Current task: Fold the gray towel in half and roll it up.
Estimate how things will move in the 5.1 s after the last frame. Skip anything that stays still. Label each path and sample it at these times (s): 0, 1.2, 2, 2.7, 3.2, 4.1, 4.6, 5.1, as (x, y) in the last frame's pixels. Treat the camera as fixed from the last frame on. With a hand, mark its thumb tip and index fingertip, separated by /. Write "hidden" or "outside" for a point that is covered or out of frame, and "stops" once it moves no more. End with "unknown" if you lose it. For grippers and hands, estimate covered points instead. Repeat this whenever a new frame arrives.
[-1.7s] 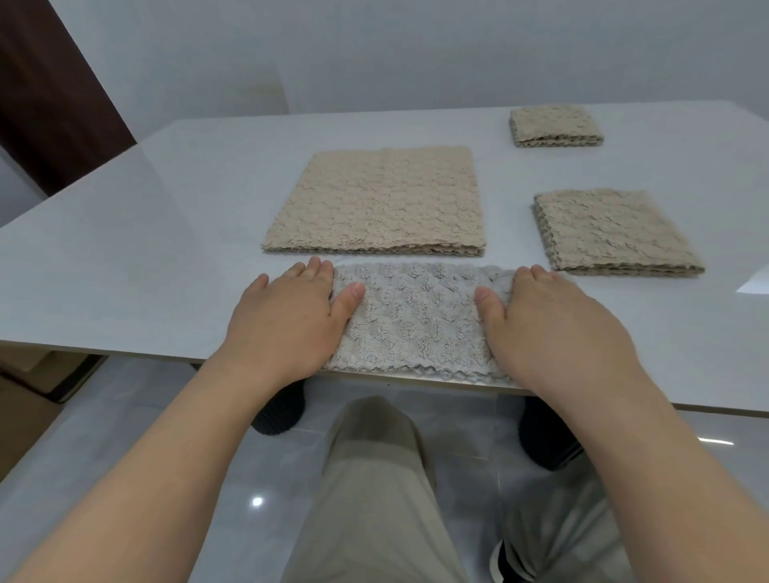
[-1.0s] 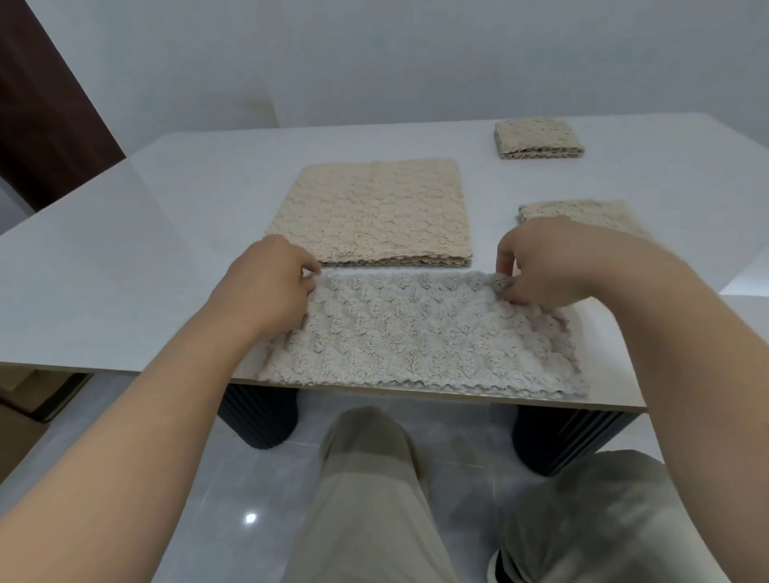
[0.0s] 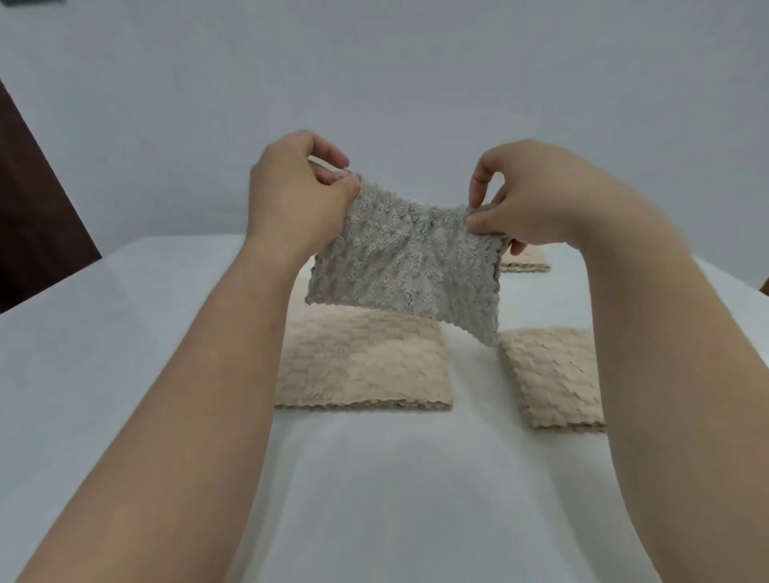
gray textured towel: (408, 257) (381, 245) (387, 243) (347, 232) (335, 243) (355, 232) (377, 244) (391, 240)
left hand: (354, 176)/(346, 162) (371, 195)/(394, 188) (390, 170)/(394, 168) (314, 152)/(310, 132) (316, 164)/(312, 141) (305, 175)/(304, 154) (360, 180)/(377, 172) (392, 188)/(378, 205)
right hand: (471, 219)/(475, 204) (422, 216)/(408, 221) (398, 213)/(428, 226) (378, 231)/(386, 225) (349, 234)/(376, 233) (386, 179)/(403, 170) (429, 209)/(414, 162) (408, 189)/(439, 211)

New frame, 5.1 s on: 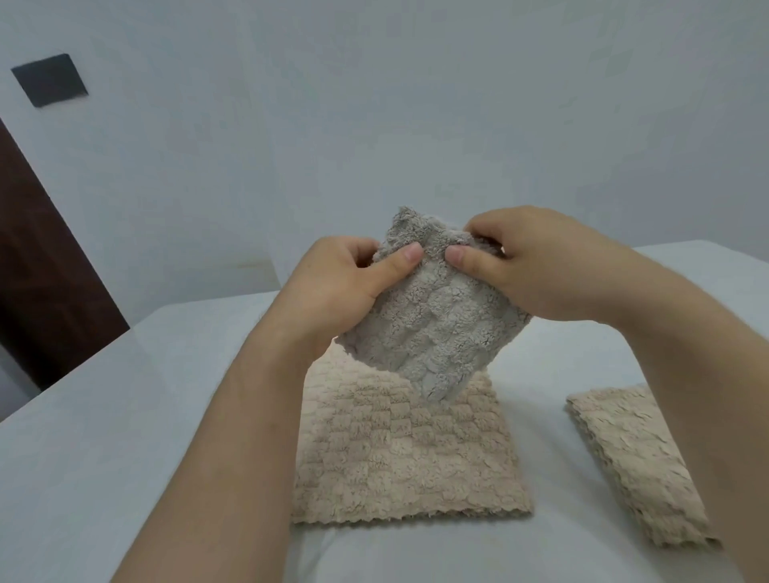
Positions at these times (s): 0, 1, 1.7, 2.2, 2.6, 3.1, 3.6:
gray textured towel: (430, 309) (339, 270) (362, 264) (367, 253) (352, 250) (404, 270) (433, 270)
left hand: (427, 249)/(410, 267) (292, 243)/(305, 250) (317, 232)/(337, 243) (299, 222)/(321, 243) (285, 187)/(304, 231) (377, 186)/(358, 235) (375, 213)/(365, 259)
right hand: (446, 249)/(486, 269) (360, 332)/(397, 301) (405, 299)/(413, 256) (464, 264)/(446, 236) (426, 297)/(429, 276) (456, 224)/(412, 278) (488, 198)/(489, 251)

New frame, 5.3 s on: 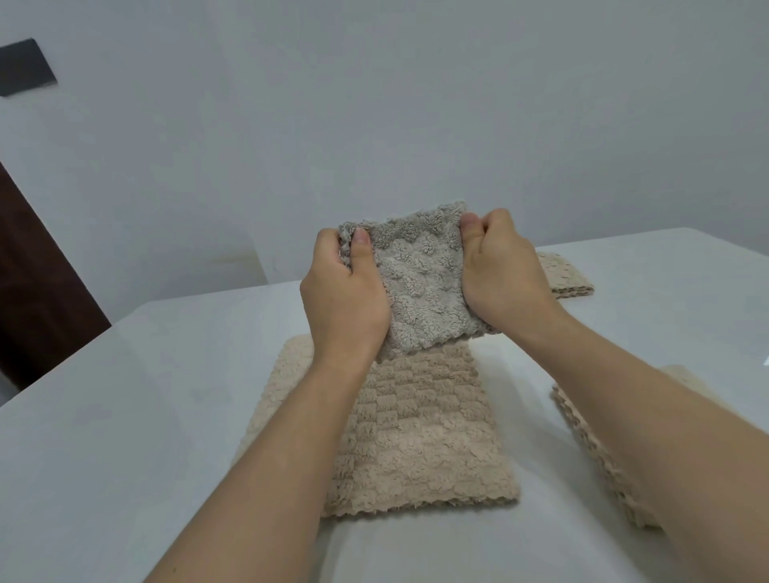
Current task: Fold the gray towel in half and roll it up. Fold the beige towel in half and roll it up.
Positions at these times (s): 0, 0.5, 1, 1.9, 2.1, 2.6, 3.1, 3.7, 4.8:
gray textured towel: (419, 280) (520, 298) (683, 312) (676, 328) (689, 336) (688, 318) stops
beige textured towel: (394, 415) (394, 415) (394, 415) (394, 415) (394, 415) (394, 415) (394, 415) (394, 415) (369, 410)
left hand: (358, 227)/(362, 255) (484, 255)/(488, 276) (664, 283)/(643, 285) (693, 291)/(671, 270) (749, 318)/(704, 313) (736, 295)/(700, 281) (482, 328)/(493, 326) (276, 370)/(287, 371) (276, 373)/(281, 372)
right hand: (470, 209)/(472, 237) (580, 240)/(587, 255) (766, 271)/(750, 270) outside/(767, 280) outside/(745, 286) outside/(754, 260) (572, 301)/(586, 314) (455, 344)/(450, 338) (453, 354)/(451, 347)

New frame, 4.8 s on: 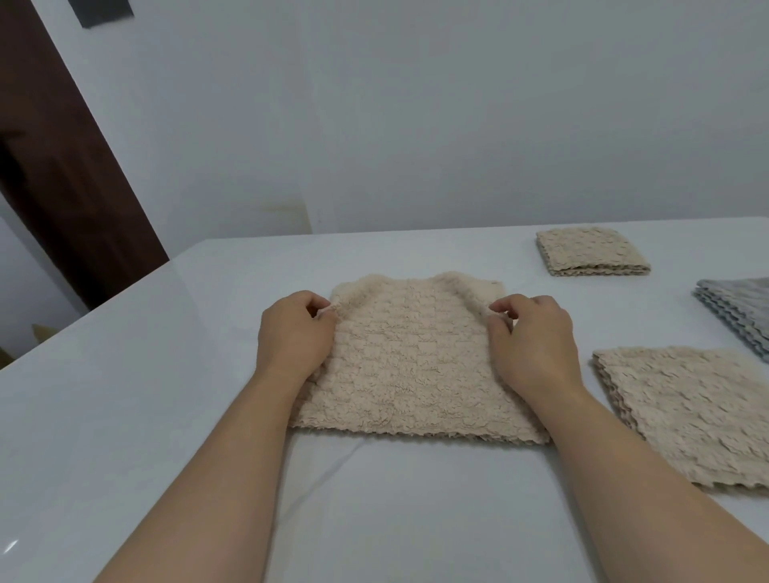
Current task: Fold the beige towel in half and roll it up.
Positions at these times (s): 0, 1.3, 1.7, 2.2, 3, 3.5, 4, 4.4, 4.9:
beige textured towel: (412, 351) (407, 349) (411, 347) (412, 337) (405, 353) (407, 372) (408, 375) (416, 380) (416, 380)
left hand: (327, 310)/(331, 310) (367, 310)/(326, 331) (333, 307)/(338, 301) (330, 306)/(343, 287) (332, 328)/(341, 308) (298, 375)/(317, 355) (296, 379)/(328, 367) (348, 333)/(369, 319) (392, 328)/(400, 320)
right hand: (497, 312)/(494, 306) (478, 317)/(476, 296) (491, 307)/(476, 277) (495, 308)/(504, 245) (489, 310)/(476, 308) (525, 380)/(511, 380) (515, 403)/(515, 417) (494, 347)/(492, 378) (424, 334)/(421, 331)

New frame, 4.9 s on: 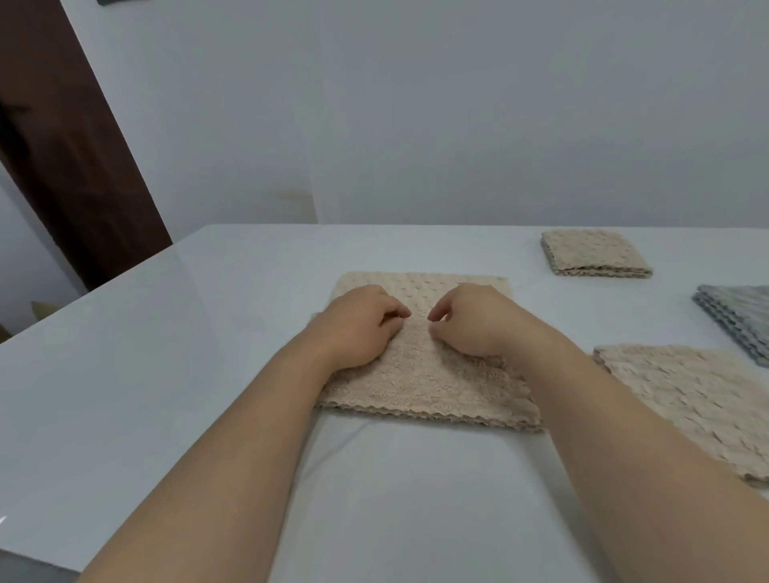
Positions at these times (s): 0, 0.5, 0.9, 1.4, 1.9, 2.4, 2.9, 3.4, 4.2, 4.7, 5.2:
beige textured towel: (421, 367) (420, 373) (411, 359) (426, 300) (411, 273) (411, 303) (406, 286) (408, 283) (397, 274) (403, 291) (406, 290)
left hand: (400, 317)/(408, 310) (399, 327)/(398, 318) (374, 306)/(351, 309) (330, 251)/(324, 230) (299, 233)/(297, 237) (328, 265)/(333, 271) (296, 246)/(302, 270) (288, 235)/(300, 250) (280, 230)/(295, 258) (304, 236)/(307, 247) (294, 238)/(300, 259)
right hand: (431, 323)/(428, 321) (419, 328)/(429, 314) (423, 316)/(442, 315) (482, 275)/(490, 258) (494, 221)/(491, 233) (493, 223)/(493, 244) (498, 218)/(496, 244) (512, 213)/(509, 243) (495, 204)/(491, 239) (493, 219)/(492, 217) (500, 229)/(497, 236)

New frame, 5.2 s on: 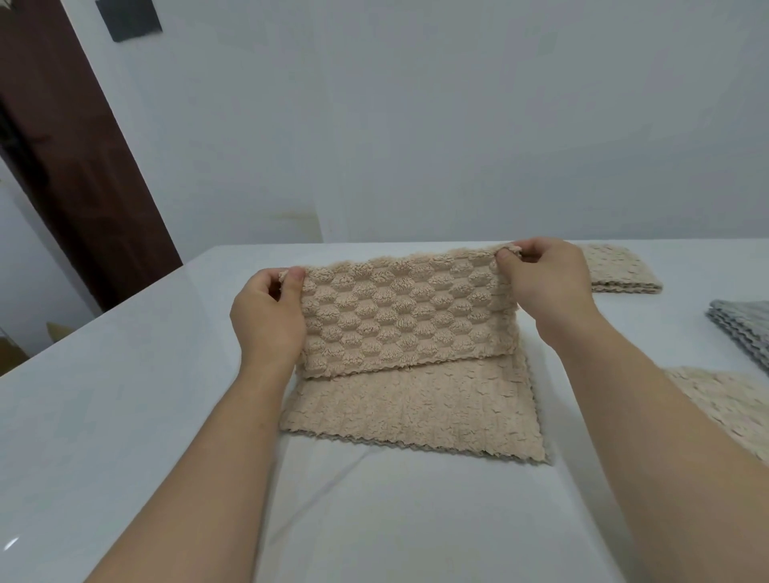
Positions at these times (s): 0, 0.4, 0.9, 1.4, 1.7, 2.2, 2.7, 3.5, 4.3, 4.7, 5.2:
beige textured towel: (406, 313) (400, 307) (400, 326) (382, 311) (382, 324) (392, 328) (405, 297) (401, 309) (375, 328) (381, 334) (386, 332)
left hand: (293, 263)/(299, 283) (292, 255)/(300, 276) (322, 274)/(303, 273) (334, 265)/(346, 263) (358, 271)/(364, 258) (365, 274)/(363, 256) (410, 305)/(384, 259) (367, 309)/(385, 261) (342, 255)/(353, 267) (341, 256)/(355, 274) (337, 266)/(355, 283)
right hand: (501, 249)/(498, 255) (502, 235)/(500, 230) (477, 245)/(468, 221) (446, 272)/(412, 248) (409, 281)/(393, 256) (392, 277)/(381, 241) (416, 248)/(420, 240) (386, 260)/(389, 254) (388, 304)/(423, 309) (397, 289)/(420, 301) (412, 268)/(419, 264)

